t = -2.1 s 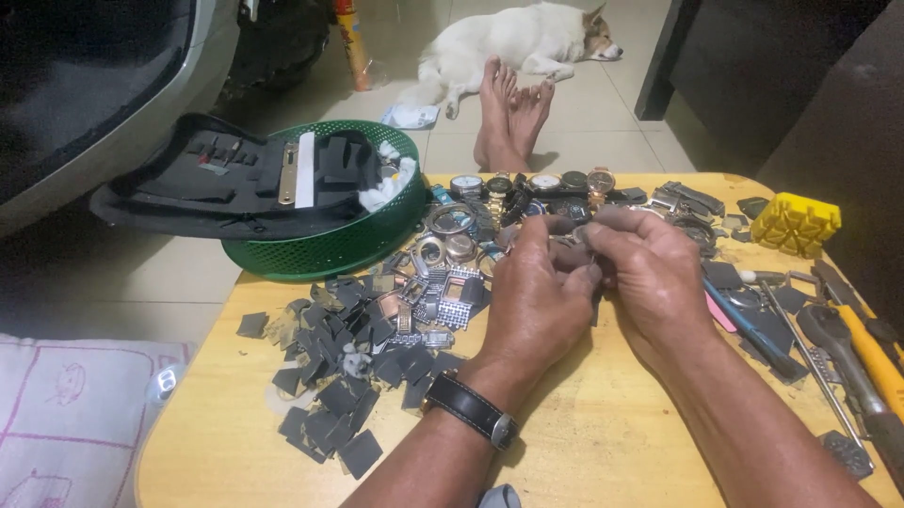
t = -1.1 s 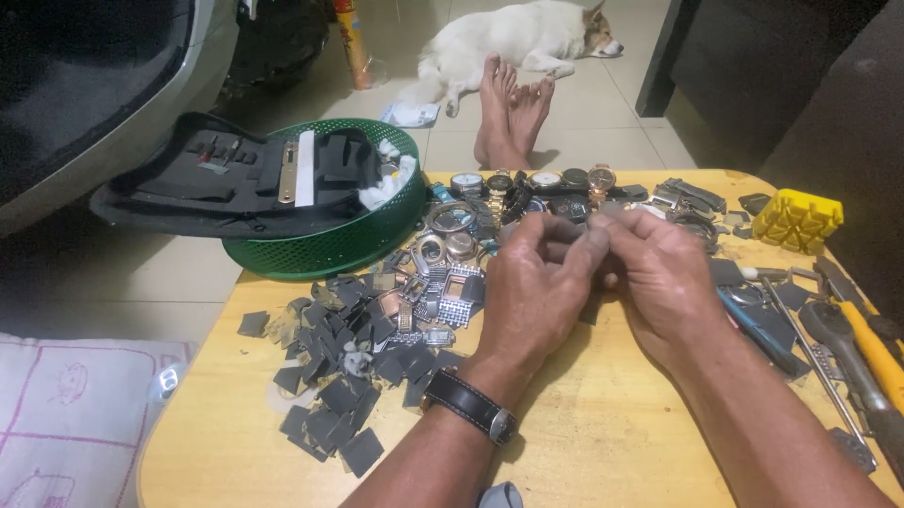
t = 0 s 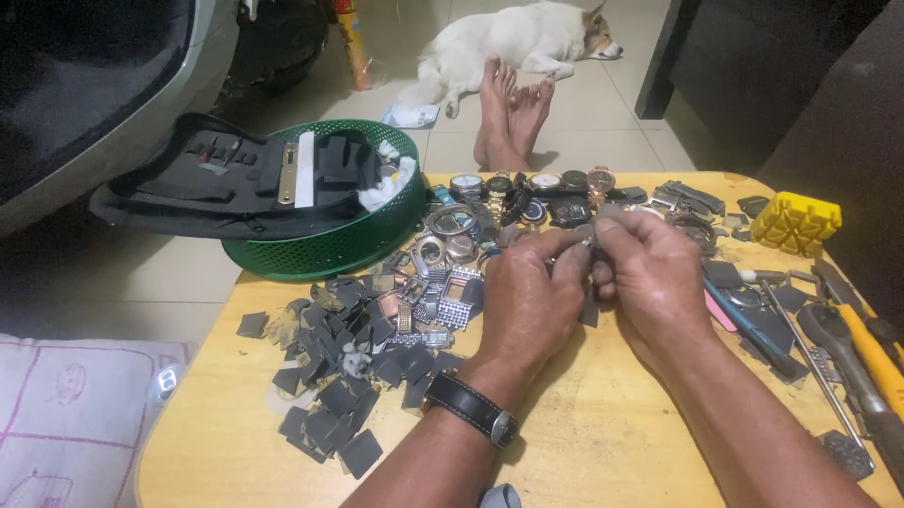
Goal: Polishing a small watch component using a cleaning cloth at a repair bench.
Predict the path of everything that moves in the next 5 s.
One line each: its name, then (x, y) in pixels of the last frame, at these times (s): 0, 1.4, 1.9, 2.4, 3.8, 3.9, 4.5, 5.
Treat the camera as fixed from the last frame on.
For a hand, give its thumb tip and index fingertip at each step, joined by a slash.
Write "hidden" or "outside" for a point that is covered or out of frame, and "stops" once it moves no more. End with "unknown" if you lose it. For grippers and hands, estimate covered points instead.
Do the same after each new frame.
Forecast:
small dark gray abrasive piece: (596, 240) (595, 238) (608, 224) (593, 237) (580, 242) stops
left hand: (573, 257)/(588, 242) (572, 258)/(591, 246) (582, 255)/(598, 246) (571, 258)/(587, 247) (552, 241)/(570, 247) (560, 247)/(579, 252) (554, 247)/(576, 246) (554, 241)/(572, 238)
right hand: (603, 221)/(601, 218) (606, 218)/(605, 219) (617, 216)/(613, 217) (602, 217)/(609, 214) (585, 234)/(579, 224) (588, 225)/(586, 217) (589, 230)/(585, 223) (581, 231)/(579, 222)

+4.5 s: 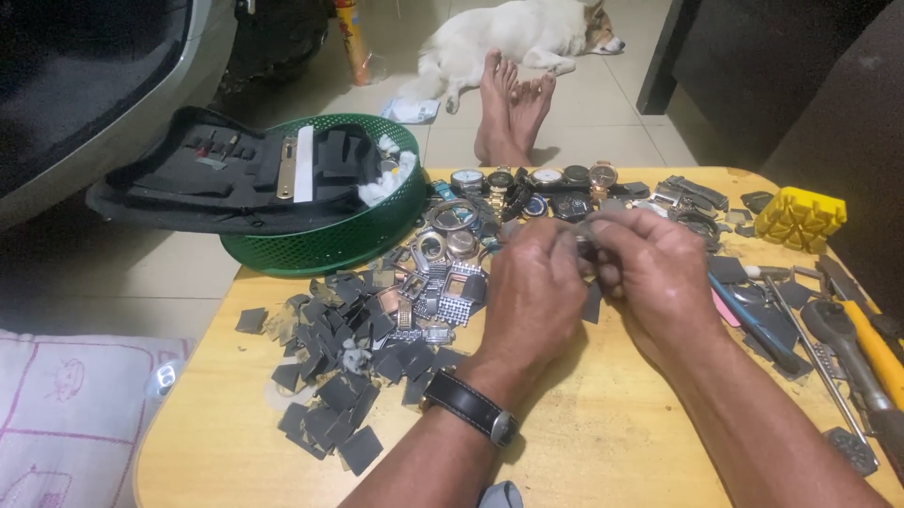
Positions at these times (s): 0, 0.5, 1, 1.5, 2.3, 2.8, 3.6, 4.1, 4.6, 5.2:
right hand: (595, 224)/(590, 216) (586, 225)/(585, 216) (584, 228)/(582, 216) (594, 222)/(582, 208) (603, 225)/(593, 209) (599, 233)/(592, 215) (607, 224)/(606, 208) (598, 231)/(599, 219) (614, 223)/(612, 211) (613, 303)/(620, 306)

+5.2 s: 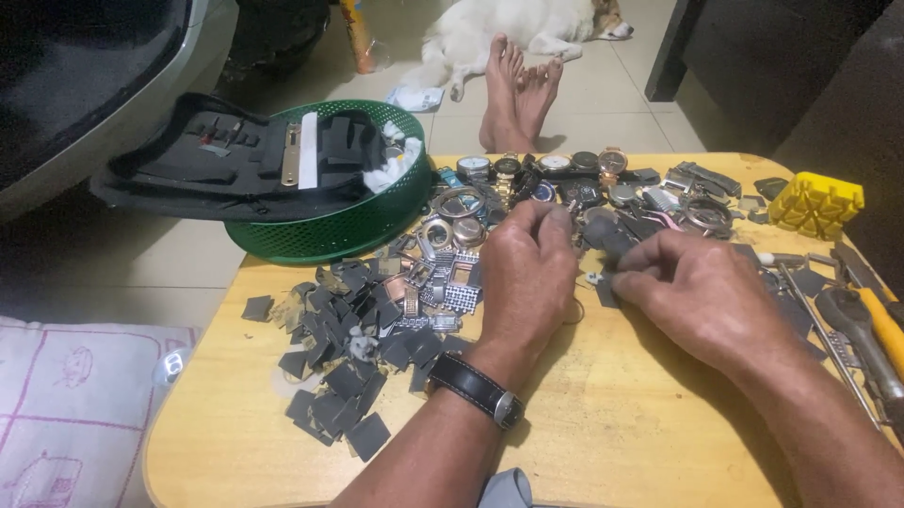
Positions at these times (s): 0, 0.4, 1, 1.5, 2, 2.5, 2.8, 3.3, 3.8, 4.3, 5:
small dark gray abrasive square: (606, 292) (606, 292) (606, 292) (602, 266) (615, 230) (608, 229) (610, 223) (604, 224) (611, 222) (600, 232) (607, 226)
left hand: (563, 222)/(572, 218) (564, 220)/(573, 221) (559, 218)/(569, 219) (561, 221)/(569, 218) (564, 223)/(572, 222) (579, 237)/(597, 229) (582, 240)/(598, 240) (580, 237)/(592, 241) (586, 240)/(603, 233) (577, 235)/(594, 242) (585, 238)/(601, 239)
right hand: (616, 292)/(623, 295) (608, 300)/(608, 271) (607, 292)/(605, 270) (615, 272)/(610, 260) (630, 234)/(620, 208) (618, 229)/(604, 203) (623, 223)/(616, 215) (612, 228)/(603, 211) (615, 225)/(610, 198) (611, 230)/(609, 213) (617, 222)/(614, 204)

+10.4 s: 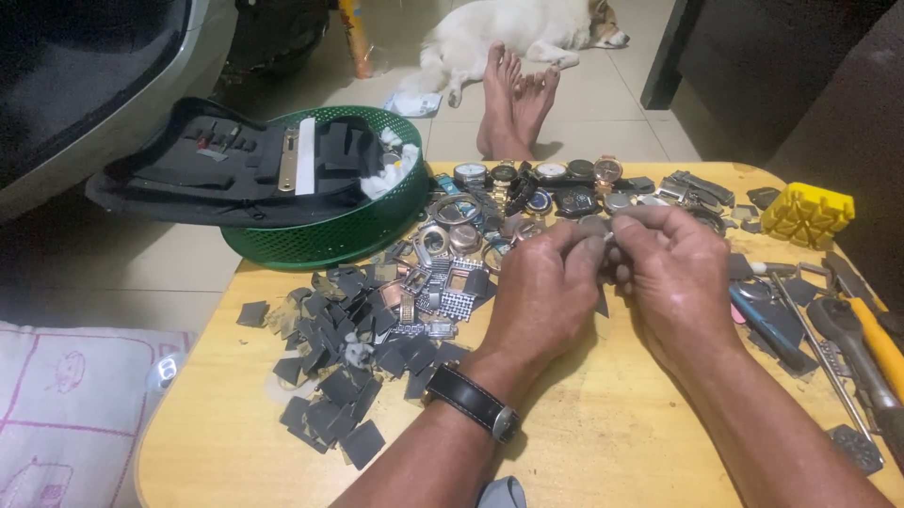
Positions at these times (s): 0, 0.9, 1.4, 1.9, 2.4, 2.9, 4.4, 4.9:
small metal watch case: (607, 246) (605, 254) (596, 252) (602, 254) (603, 254) (604, 247) (594, 242) (585, 239)
small dark gray abrasive square: (612, 234) (605, 231) (599, 240) (605, 231) (605, 229) (607, 227) (598, 230) (589, 228)
left hand: (590, 245)/(604, 239) (585, 250)/(605, 242) (573, 245)/(592, 234) (580, 250)/(602, 242) (588, 246)/(607, 241) (583, 237)/(601, 230) (579, 239)/(595, 238) (569, 235)/(586, 232)
right hand: (620, 220)/(619, 212) (616, 224)/(618, 215) (608, 232)/(612, 223) (619, 229)/(619, 218) (618, 218)/(618, 212) (614, 210)/(607, 233) (610, 229)/(599, 208) (589, 242)/(589, 225)

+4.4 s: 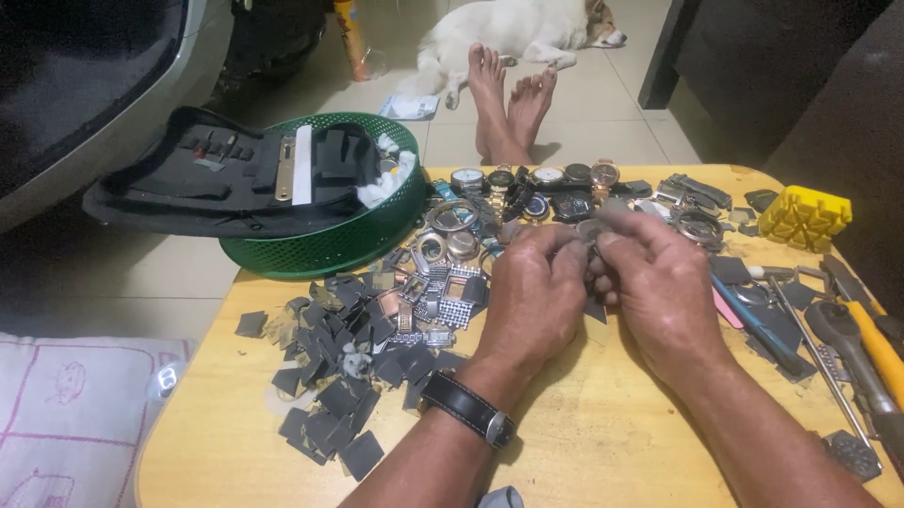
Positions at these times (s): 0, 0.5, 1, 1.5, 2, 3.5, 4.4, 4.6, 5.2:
right hand: (606, 236)/(595, 215) (585, 249)/(585, 232) (613, 248)/(606, 229) (611, 249)/(609, 226) (605, 253)/(598, 232) (613, 241)/(605, 222) (603, 251)/(595, 233) (607, 245)/(598, 224) (609, 243)/(603, 222)

